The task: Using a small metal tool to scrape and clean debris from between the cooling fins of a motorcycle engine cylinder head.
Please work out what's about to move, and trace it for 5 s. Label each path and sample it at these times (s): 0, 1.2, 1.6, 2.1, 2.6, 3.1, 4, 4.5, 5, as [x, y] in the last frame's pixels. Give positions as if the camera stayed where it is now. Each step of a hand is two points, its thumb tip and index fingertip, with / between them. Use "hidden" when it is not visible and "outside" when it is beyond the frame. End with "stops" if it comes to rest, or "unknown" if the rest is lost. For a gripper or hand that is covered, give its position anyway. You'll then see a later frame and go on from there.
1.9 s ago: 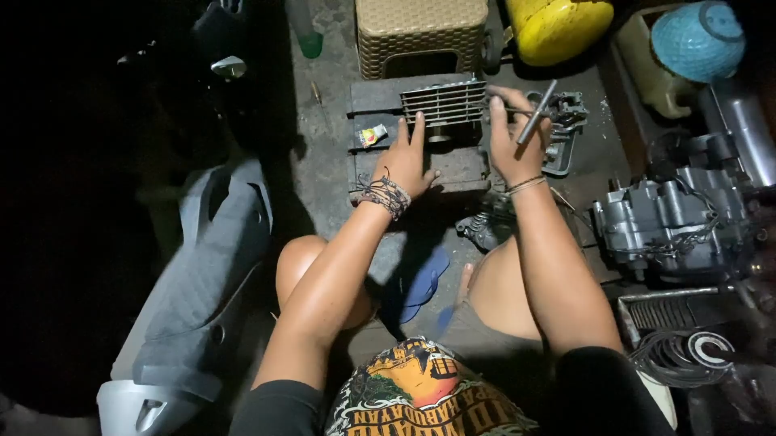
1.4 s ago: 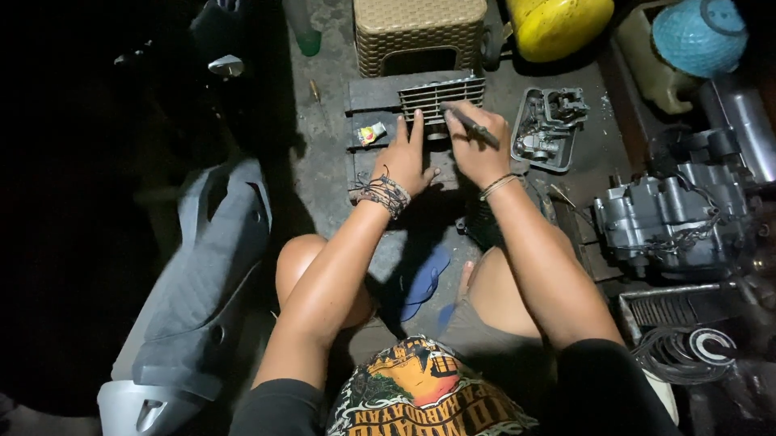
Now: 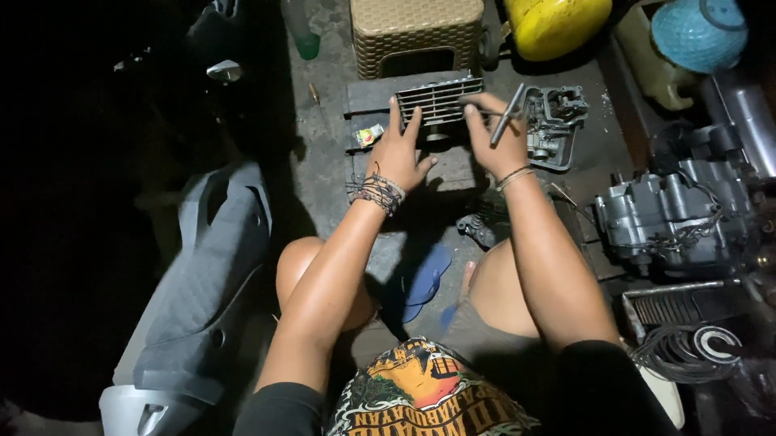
metal T-handle tool: [500, 115] [493, 114] [500, 113] [493, 114] [495, 112] [500, 107] [506, 106] [516, 107] [495, 110]
right hand: [471, 109]/[461, 102] [461, 110]/[455, 103] [466, 110]/[459, 103] [461, 108]/[454, 98] [462, 107]/[458, 100] [475, 106]/[467, 97] [481, 101]/[473, 94] [486, 99]/[475, 93] [465, 101]/[457, 95]

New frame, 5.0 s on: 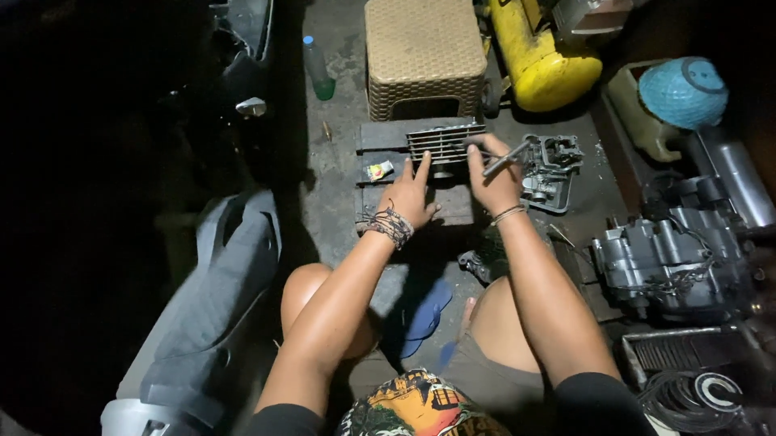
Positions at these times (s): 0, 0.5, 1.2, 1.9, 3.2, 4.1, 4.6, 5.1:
metal T-handle tool: [501, 159] [510, 152] [499, 156] [514, 158] [505, 152] [528, 148] [531, 150] [517, 151]
right hand: [473, 149]/[466, 143] [485, 145]/[479, 138] [474, 147]/[468, 143] [493, 142]/[484, 134] [480, 138]/[472, 134] [505, 136]/[496, 132] [507, 138]/[499, 131] [497, 136]/[489, 132]

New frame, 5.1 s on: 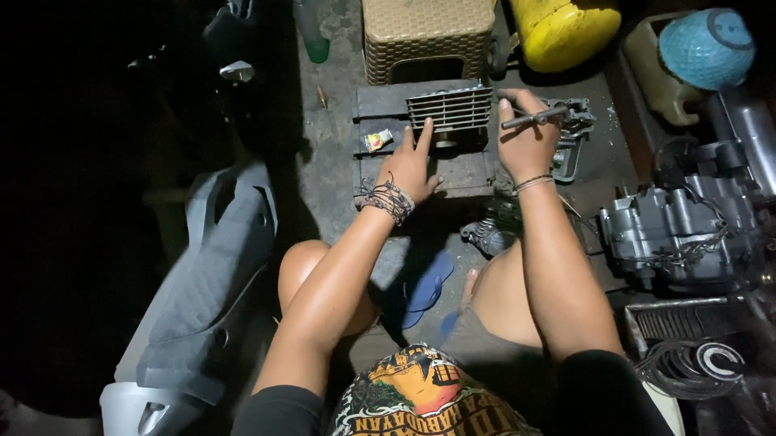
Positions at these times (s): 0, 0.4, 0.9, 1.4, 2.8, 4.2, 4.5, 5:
metal T-handle tool: [527, 116] [524, 112] [537, 115] [540, 116] [547, 121] [544, 117] [541, 116] [539, 121]
left hand: [437, 178]/[426, 118] [437, 178]/[426, 117] [437, 178]/[426, 118] [433, 180]/[427, 118] [435, 167]/[422, 118] [429, 169]/[411, 114] stops
right hand: [506, 99]/[497, 95] [505, 93]/[497, 93] [513, 95]/[502, 96] [511, 104]/[507, 93] [521, 102]/[513, 94] [516, 106]/[509, 103] [514, 110]/[510, 106] [508, 113]/[506, 110]

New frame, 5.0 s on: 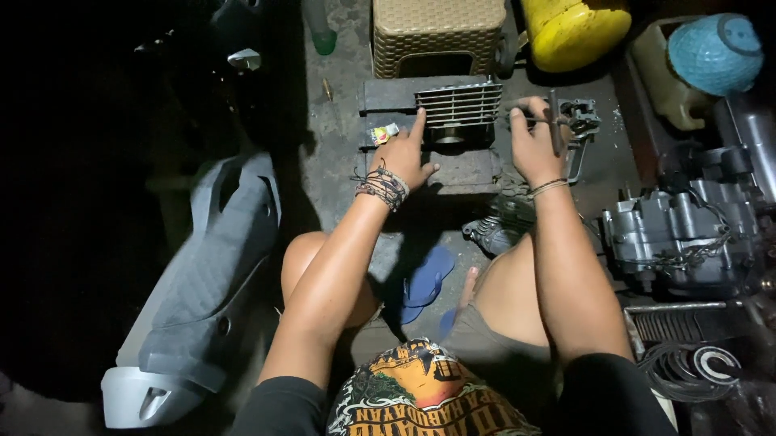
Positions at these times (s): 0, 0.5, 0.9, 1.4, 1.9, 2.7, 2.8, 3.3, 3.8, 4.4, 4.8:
metal T-handle tool: [548, 121] [552, 122] [541, 121] [550, 123] [541, 124] [516, 125] [510, 122] [509, 118] [510, 139] [533, 109] [514, 115]
finned engine cylinder head: [458, 110] [457, 111] [456, 112] [459, 113] [457, 115] [456, 114] [454, 116] [448, 125] [451, 131] [457, 103] [457, 104]
left hand: [436, 166]/[418, 110] [435, 168]/[417, 111] [435, 167]/[417, 111] [435, 169]/[419, 112] [435, 170]/[419, 113] [435, 169]/[418, 113] [434, 171]/[418, 114] [431, 172]/[415, 124] [425, 144]/[405, 114] [434, 133]/[414, 87] [434, 134]/[415, 87]
right hand: [518, 113]/[515, 110] [523, 108]/[516, 107] [518, 110]/[510, 107] [525, 112]/[521, 105] [517, 114]/[507, 109] [488, 113]/[484, 105] [481, 110]/[476, 103] [487, 114]/[486, 104] [481, 124]/[478, 120] [507, 88]/[502, 81] [481, 102]/[480, 94]

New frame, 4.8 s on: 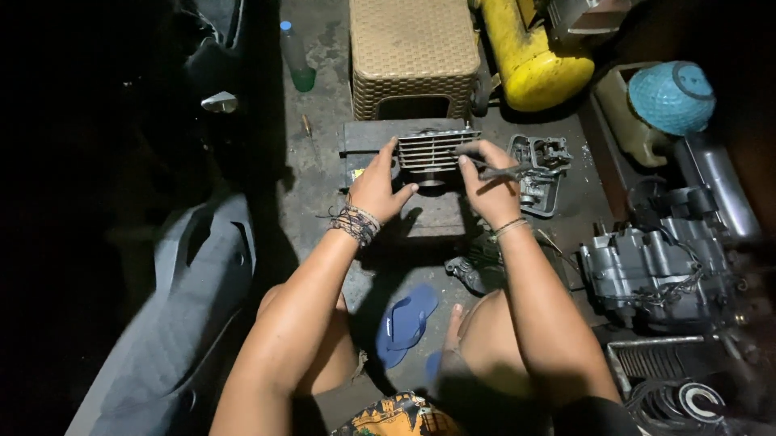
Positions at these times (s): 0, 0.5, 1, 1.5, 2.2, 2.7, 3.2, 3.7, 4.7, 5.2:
metal T-handle tool: [495, 171] [473, 174] [468, 178] [473, 177] [456, 178] [475, 181] [468, 192] [469, 190] [473, 188] [477, 182]
right hand: [462, 157]/[460, 149] [446, 162]/[443, 150] [440, 165]/[433, 157] [439, 161]/[433, 155] [423, 161]/[418, 152] [441, 162]/[432, 153] [432, 169]/[423, 162] [433, 167]/[423, 159] stops

